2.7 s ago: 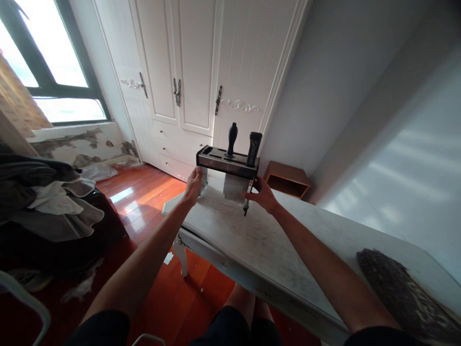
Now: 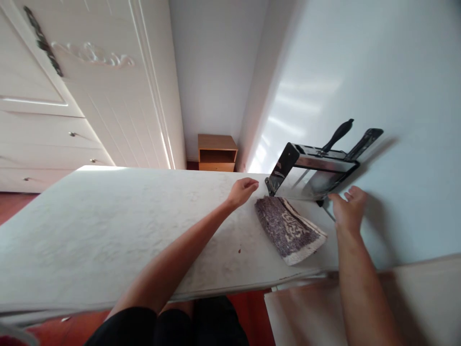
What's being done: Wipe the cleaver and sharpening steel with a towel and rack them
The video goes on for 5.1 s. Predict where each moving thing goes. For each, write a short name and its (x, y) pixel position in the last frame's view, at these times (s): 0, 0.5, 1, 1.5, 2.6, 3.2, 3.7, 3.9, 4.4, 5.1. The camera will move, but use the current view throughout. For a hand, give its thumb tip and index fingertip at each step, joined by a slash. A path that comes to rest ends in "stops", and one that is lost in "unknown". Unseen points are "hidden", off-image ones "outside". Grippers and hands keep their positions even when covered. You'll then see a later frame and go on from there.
purple-gray patterned towel: (290, 230) (290, 230) (290, 230) (290, 230) (290, 230) (290, 230) (290, 230) (290, 230) (290, 230) (334, 241)
left hand: (259, 185)/(260, 185) (177, 199)/(182, 199) (171, 205)/(180, 204) (171, 204)/(178, 203) (179, 195)/(184, 194) stops

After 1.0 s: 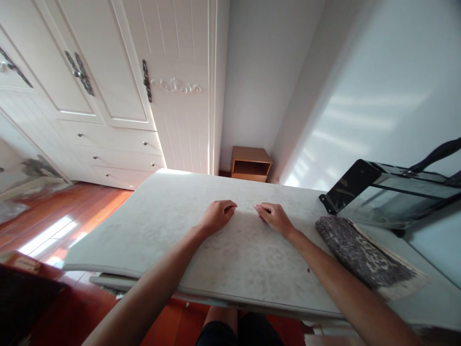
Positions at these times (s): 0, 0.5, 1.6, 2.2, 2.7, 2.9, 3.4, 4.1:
purple-gray patterned towel: (367, 257) (367, 257) (367, 257) (367, 257) (367, 257) (367, 257) (367, 257) (453, 281)
left hand: (233, 209)/(238, 208) (235, 208)/(237, 207) (238, 200)/(239, 200) stops
right hand: (255, 206)/(262, 219) (253, 209)/(261, 219) (301, 191)/(296, 188) (322, 198)/(318, 202) (299, 200)/(296, 200) (277, 203)/(274, 204) (276, 209)/(269, 203) (375, 242)/(381, 230)

